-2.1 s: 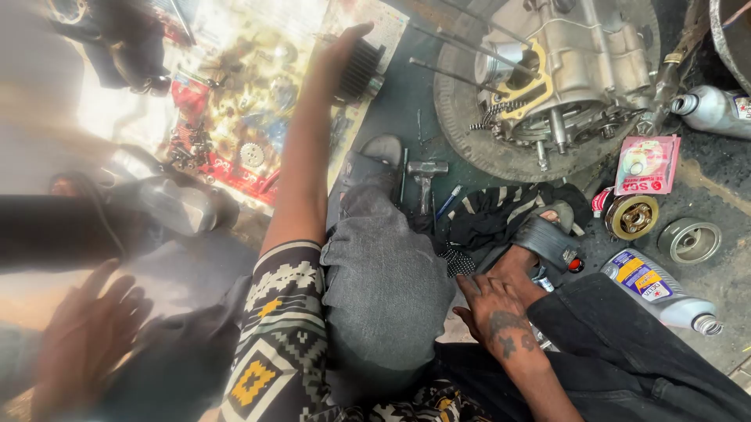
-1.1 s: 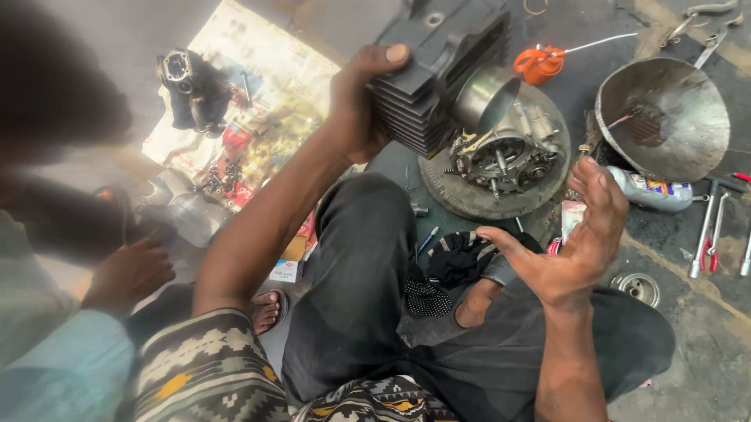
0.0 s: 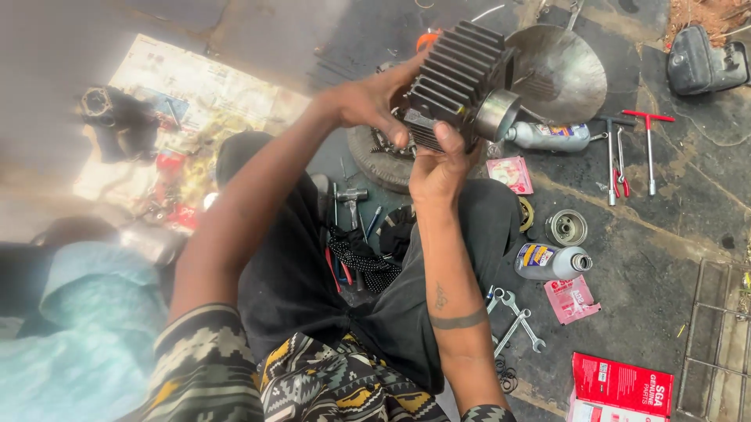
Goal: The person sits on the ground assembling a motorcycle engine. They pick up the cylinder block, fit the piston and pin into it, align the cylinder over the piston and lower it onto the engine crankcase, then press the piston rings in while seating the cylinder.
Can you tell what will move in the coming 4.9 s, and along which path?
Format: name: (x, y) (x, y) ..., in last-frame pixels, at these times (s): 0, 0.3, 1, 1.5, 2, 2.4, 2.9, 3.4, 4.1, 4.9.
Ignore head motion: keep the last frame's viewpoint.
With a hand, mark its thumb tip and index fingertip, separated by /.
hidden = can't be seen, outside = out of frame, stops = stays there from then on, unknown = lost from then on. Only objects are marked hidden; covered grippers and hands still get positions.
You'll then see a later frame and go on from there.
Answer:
black finned cylinder block: (460, 88) (444, 86) (414, 73) (475, 92) (430, 85) (341, 47) (333, 51) (394, 39) (382, 21) (374, 18)
black bottle cap with red inside: (496, 251) (496, 251) (496, 251) (496, 251) (496, 251) (496, 251) (496, 251) (541, 235) (575, 247) (360, 79)
left hand: (403, 142)/(439, 42) (434, 153)/(431, 38) (352, 86)/(377, 91) (386, 73)/(453, 62) (368, 81)/(411, 78) (307, 51)/(349, 19) (298, 46)/(336, 15) (307, 52)/(374, 29) (313, 39)/(357, 18) (304, 29)/outside
right hand: (441, 129)/(476, 101) (464, 126)/(448, 97) (374, 170)/(481, 99) (402, 147)/(505, 122) (383, 128)/(489, 102) (479, 106)/(536, 70) (518, 248)/(547, 255) (529, 251)/(550, 251) (582, 260)/(615, 255) (485, 105)/(533, 71)

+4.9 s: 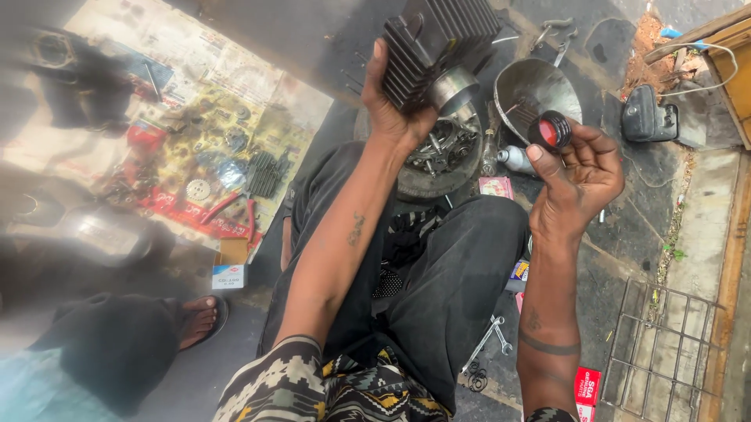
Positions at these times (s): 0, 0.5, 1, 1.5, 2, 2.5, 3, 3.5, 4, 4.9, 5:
black finned cylinder block: (439, 53) (441, 40) (435, 40) (432, 38) (429, 42) (404, 86) (399, 44) (401, 39) (387, 40) stops
black bottle cap with red inside: (549, 131) (463, 102) (441, 95) (439, 91) (445, 115) (417, 207) (396, 223) (409, 209) stops
left hand: (375, 48)/(414, 27) (379, 47)/(421, 28) (376, 46)/(420, 31) (372, 44)/(415, 30) (369, 48)/(407, 32) (351, 72)/(385, 58) (332, 52)/(375, 32) (335, 41)/(382, 17) (320, 38)/(369, 14) (327, 39)/(369, 19) (327, 38)/(373, 22)
right hand: (533, 149)/(578, 129) (465, 127)/(505, 105) (448, 116)/(484, 94) (438, 110)/(472, 88) (434, 132)/(471, 121) (405, 207)/(426, 196) (390, 227)/(405, 214) (400, 171)/(441, 92) (391, 162)/(408, 108) (381, 176)/(390, 118) (382, 176)/(393, 120)

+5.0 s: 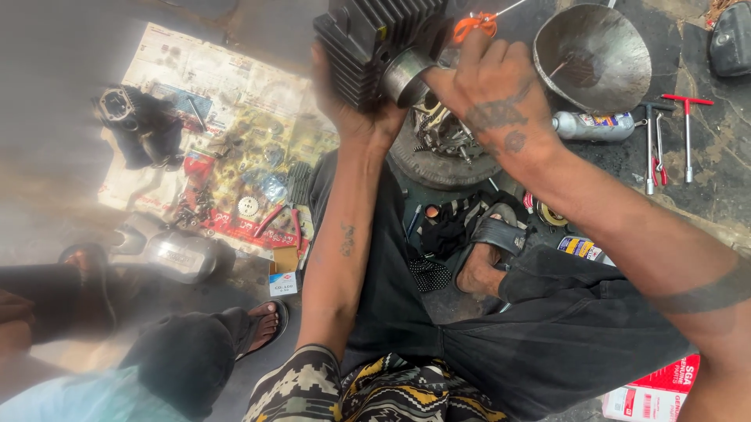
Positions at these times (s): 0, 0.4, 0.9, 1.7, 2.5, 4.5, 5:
black finned cylinder block: (381, 45) (396, 46) (393, 53) (451, 55) (503, 43) hidden (401, 74)
left hand: (313, 53)/(363, 23) (331, 58)/(374, 27) (329, 60)/(376, 25) (434, 107)/(358, 14) (415, 63)/(511, 49) unknown
right hand: (390, 190)/(397, 127) (393, 171)/(390, 91) (465, 131)/(435, 89) outside (488, 100)/outside (450, 191)/(460, 190) (423, 219)/(443, 195)

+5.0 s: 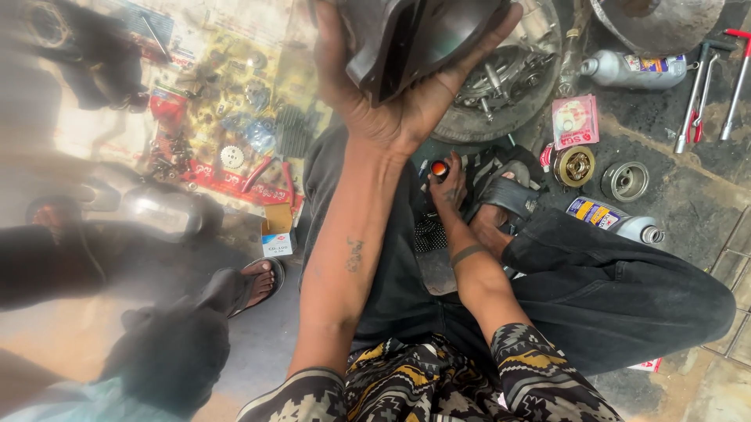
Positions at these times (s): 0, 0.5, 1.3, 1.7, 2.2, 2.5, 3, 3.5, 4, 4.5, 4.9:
black finned cylinder block: (417, 35) (438, 14) outside outside outside (469, 20) (435, 13) outside (450, 14) (459, 28) (468, 28)
black bottle cap with red inside: (439, 169) (468, 160) (536, 184) (505, 148) (513, 131) (500, 160) (437, 191) (435, 215) stops
left hand: (317, 41)/outside (355, 32)/outside (441, 44)/outside (431, 31)/outside (420, 41)/outside (397, 56)/outside (348, 61)/outside (358, 67)/outside (361, 74)/outside (369, 78)/(445, 13) (379, 88)/(465, 10)
right hand: (428, 176)/(454, 150) (459, 163)/(502, 133) (517, 106)/(741, 55) (487, 95)/(680, 41) (486, 105)/(638, 70) (477, 161)/(542, 148) (436, 198)/(446, 180) (425, 203)/(491, 70) (546, 84)/(515, 32) (454, 223)/(471, 83) (493, 182)/(495, 90)

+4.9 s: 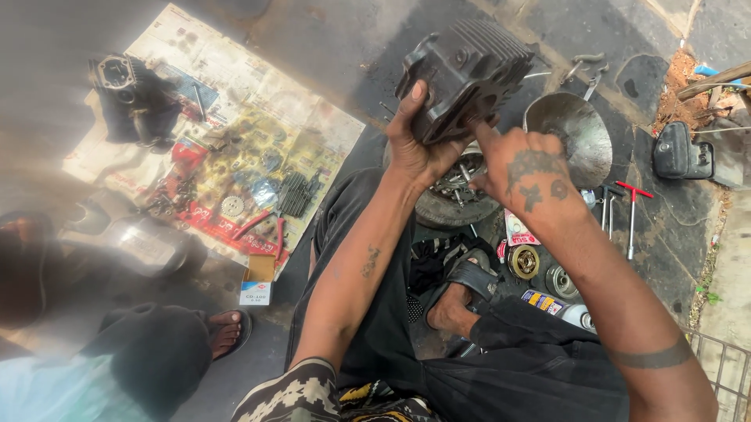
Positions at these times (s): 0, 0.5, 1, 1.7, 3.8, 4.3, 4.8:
black finned cylinder block: (465, 77) (466, 84) (471, 81) (541, 120) (421, 127) (416, 126) (411, 125)
black polka-dot rag: (414, 308) (414, 308) (414, 308) (414, 308) (414, 308) (398, 305) (406, 311)
left hand: (415, 94)/(460, 76) (419, 94)/(458, 79) (444, 111)/(471, 84) (503, 202)/(440, 73) (384, 104)/(407, 102) unknown
right hand: (473, 177)/(477, 117) (452, 191)/(466, 127) (480, 168)/(494, 108) (593, 96)/(696, 29) (425, 277)/(437, 270) (393, 287)/(392, 296) (397, 309)/(408, 307)

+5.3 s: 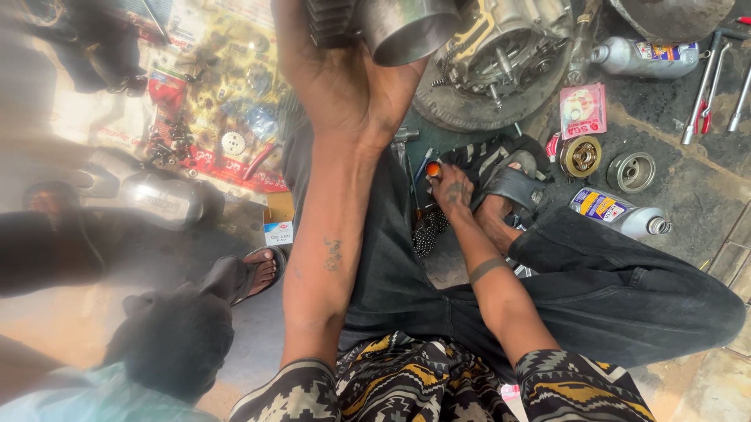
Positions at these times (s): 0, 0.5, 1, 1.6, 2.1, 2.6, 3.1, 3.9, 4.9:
black finned cylinder block: (381, 26) (377, 12) outside (368, 3) outside outside outside outside outside
black bottle cap with red inside: (433, 170) (469, 156) (548, 198) (537, 196) (537, 196) (537, 196) (537, 196) hidden hidden
black polka-dot rag: (427, 232) (427, 232) (427, 232) (427, 232) (430, 245) (428, 254) (423, 272) stops
right hand: (428, 183)/(440, 171) (460, 164)/(481, 137) (535, 197)/(570, 196) (421, 222)/(432, 205) (420, 233)/(429, 236) (432, 223)/(433, 217) outside outside outside

